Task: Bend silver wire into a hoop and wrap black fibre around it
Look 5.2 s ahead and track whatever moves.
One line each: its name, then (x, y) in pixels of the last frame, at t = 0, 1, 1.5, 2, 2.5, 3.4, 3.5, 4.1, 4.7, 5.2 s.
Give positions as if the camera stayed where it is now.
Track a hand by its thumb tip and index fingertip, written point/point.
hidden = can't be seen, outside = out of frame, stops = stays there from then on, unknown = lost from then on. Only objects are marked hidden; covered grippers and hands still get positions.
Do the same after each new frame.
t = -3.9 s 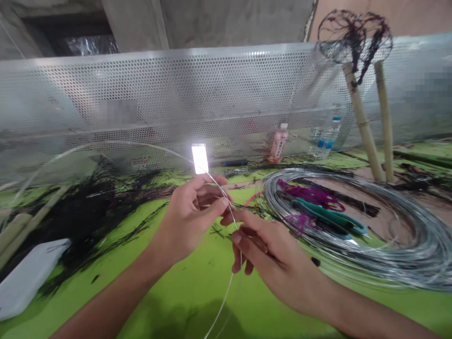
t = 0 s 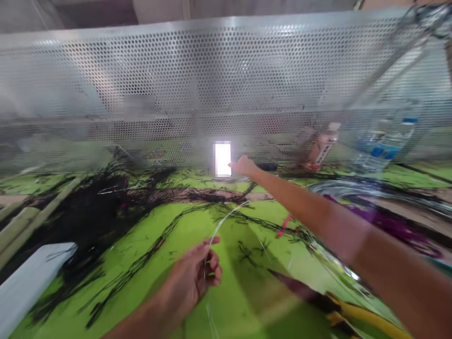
pair of long curved silver wires: (210, 243) (208, 244) (175, 250) (252, 230) outside outside outside (266, 319) (261, 282) (256, 285)
left hand: (210, 248)/(217, 240) (209, 251)/(214, 240) (164, 277)/(179, 268) outside outside outside outside (259, 329)/(262, 329) (255, 300)/(260, 310) (261, 297)/(255, 304)
right hand: (228, 159)/(233, 158) (229, 157)/(234, 156) (420, 102)/outside outside/(389, 129) outside outside outside (325, 299)/(330, 311) (276, 262)/(284, 276) (279, 316)/(278, 333)

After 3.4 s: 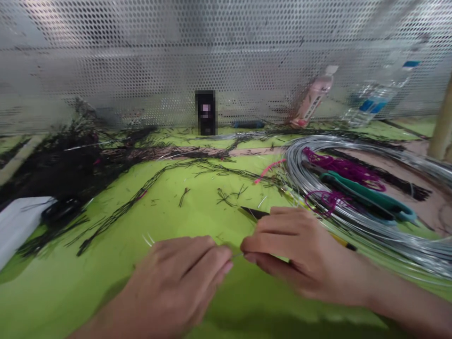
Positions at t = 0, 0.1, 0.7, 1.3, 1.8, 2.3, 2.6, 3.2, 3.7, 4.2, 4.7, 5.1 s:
pair of long curved silver wires: (235, 254) (235, 254) (223, 235) (217, 206) (213, 210) (217, 213) (217, 224) (226, 222) (229, 227) (226, 228) (225, 229) (227, 235)
short thin binding wire: hidden hidden hidden hidden (231, 211) (235, 234) (236, 227) (231, 227) (228, 230) (224, 233) (221, 235) (226, 238)
left hand: (219, 265)/(225, 263) (217, 261)/(225, 261) (215, 241)/(220, 242) (208, 218)/(213, 226) (213, 215)/(213, 225) (223, 217)/(218, 223) (213, 210)/(228, 216) (227, 226)/(226, 224) (229, 228)/(229, 236) (226, 227)/(227, 236) (227, 232)/(228, 243) (228, 237)/(232, 247)
right hand: (252, 250)/(248, 258) (250, 251)/(247, 255) (273, 218)/(276, 227) (243, 202)/(249, 212) (226, 225)/(227, 239) (222, 243)/(222, 252) (234, 234)/(233, 251) (234, 238)/(231, 252) (230, 239)/(224, 250) (228, 247)/(225, 262) (229, 254)/(223, 251) (237, 253)/(228, 257)

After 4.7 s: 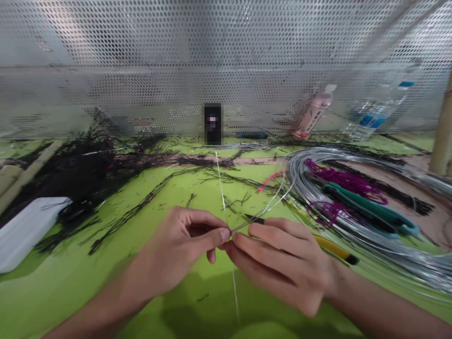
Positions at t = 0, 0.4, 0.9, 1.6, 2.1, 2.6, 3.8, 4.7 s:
short thin binding wire: (229, 237) (233, 241) (232, 229) (230, 221) (232, 237) (225, 244) (235, 221) (229, 218)
left hand: (234, 235)/(234, 245) (234, 239)/(238, 250) (237, 237)/(241, 247) (227, 232)/(235, 235) (225, 232)/(232, 241) (233, 238)/(230, 243) (227, 229)/(233, 236) (223, 226)/(226, 235)
right hand: (236, 254)/(230, 252) (244, 254)/(235, 258) (233, 229)/(233, 237) (227, 212)/(231, 223) (224, 209)/(226, 220) (230, 212)/(231, 228) (230, 209)/(231, 221) (242, 230)/(233, 228)

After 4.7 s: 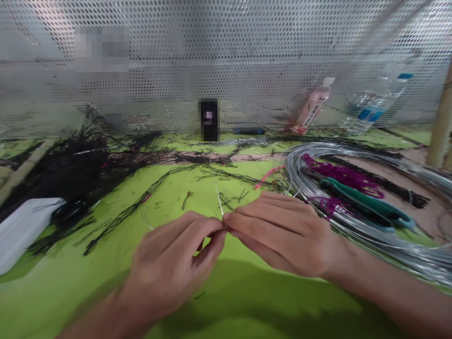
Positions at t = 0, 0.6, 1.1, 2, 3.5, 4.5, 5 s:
short thin binding wire: (223, 217) (222, 222) (215, 217) (217, 226) (221, 229) (226, 241) (226, 224)
left hand: (217, 226)/(220, 234) (212, 238)/(214, 247) (208, 227)/(209, 239) (213, 232)/(217, 231) (222, 231)/(224, 228) (215, 231)/(227, 241) (225, 240)/(220, 238)
right hand: (237, 228)/(227, 227) (238, 227)/(229, 226) (233, 222)/(225, 222) (237, 226)/(228, 228) (231, 233)/(228, 239) (224, 218)/(227, 229) (226, 222)/(229, 234)

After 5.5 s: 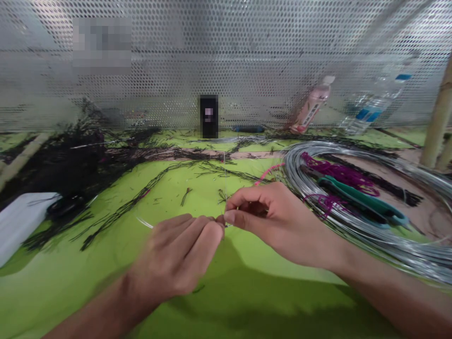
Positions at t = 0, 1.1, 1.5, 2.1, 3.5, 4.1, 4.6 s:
pair of long curved silver wires: (225, 225) (230, 222) (225, 225) (222, 220) (225, 219) (228, 218) (221, 214)
short thin binding wire: (225, 207) (229, 230) (226, 203) (224, 202) (226, 201) (229, 202) (220, 205)
right hand: (227, 216)/(230, 229) (227, 206)/(228, 219) (225, 212)/(227, 225) (226, 210)/(227, 221) (228, 211)/(229, 223) (230, 205)/(230, 218) (239, 218)/(228, 213)

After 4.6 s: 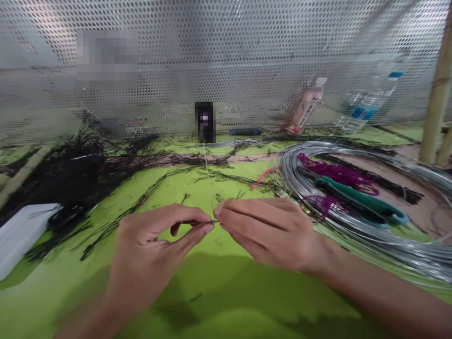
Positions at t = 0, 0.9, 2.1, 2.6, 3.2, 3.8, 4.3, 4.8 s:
pair of long curved silver wires: (214, 221) (220, 228) (217, 237) (216, 227) (223, 227) (220, 228) (216, 225) (216, 224)
short thin binding wire: (213, 212) (219, 244) (220, 245) (223, 207) (223, 212) (221, 204) (217, 215) (218, 211)
left hand: (209, 221)/(212, 224) (207, 239)/(223, 246) (211, 237)/(206, 249) (210, 225)/(212, 221) (216, 235)/(225, 238) (209, 229)/(209, 235) (211, 225)/(206, 216) (206, 220)/(209, 216)
right hand: (232, 224)/(220, 220) (224, 227)/(224, 236) (217, 237)/(220, 240) (215, 227)/(221, 237) (220, 215)/(228, 236) (221, 220)/(233, 238) (219, 220)/(231, 236) (228, 222)/(227, 220)

